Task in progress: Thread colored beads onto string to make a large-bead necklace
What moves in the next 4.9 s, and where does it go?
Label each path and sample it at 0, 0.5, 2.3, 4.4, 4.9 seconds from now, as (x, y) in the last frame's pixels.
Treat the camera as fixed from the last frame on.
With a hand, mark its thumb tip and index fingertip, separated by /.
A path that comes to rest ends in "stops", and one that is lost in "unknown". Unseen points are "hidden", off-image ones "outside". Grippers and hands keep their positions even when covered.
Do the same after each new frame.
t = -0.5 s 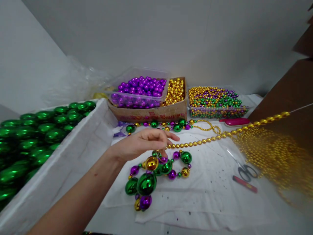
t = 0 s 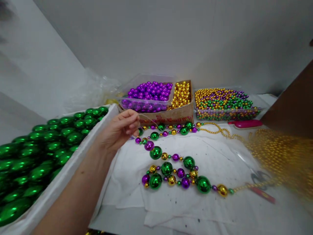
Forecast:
large-bead necklace in green, purple and gold: (179, 171) (187, 173) (187, 174) (196, 193) (190, 203)
left hand: (141, 119)/(139, 121) (184, 131)/(178, 134) (203, 149)/(200, 154) (189, 225)/(186, 227) (181, 167)/(178, 171)

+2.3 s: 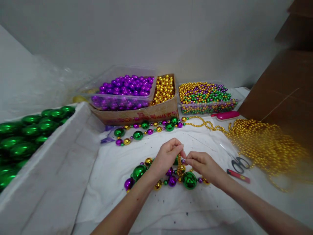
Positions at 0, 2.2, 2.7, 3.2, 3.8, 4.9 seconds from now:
large-bead necklace in green, purple and gold: (170, 174) (181, 191) (174, 205) (180, 217) (178, 209) (179, 186)
left hand: (186, 146)/(183, 151) (175, 225)/(173, 228) (164, 168)/(161, 172) (161, 151)/(160, 155) (178, 172)/(176, 178) (184, 157)/(181, 161)

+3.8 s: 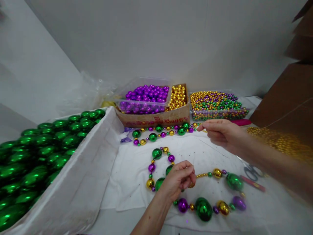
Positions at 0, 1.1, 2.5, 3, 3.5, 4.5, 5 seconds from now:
large-bead necklace in green, purple and gold: (196, 193) (194, 179) (189, 175) (190, 175) (191, 174) (190, 177) (188, 174)
black-handled scissors: (250, 170) (250, 170) (217, 161) (245, 171) (249, 169) (244, 161) (244, 161)
left hand: (193, 165)/(191, 172) (198, 155)/(195, 158) (198, 150)/(195, 154) (198, 153)/(196, 156) (193, 150)/(191, 154) (203, 160)/(202, 164) (194, 157)/(193, 160)
right hand: (202, 127)/(200, 131) (222, 129)/(220, 137) (219, 157)/(213, 164) (255, 176)/(249, 172) (247, 165)/(244, 165) (203, 161)/(203, 167) (204, 145)/(206, 149)

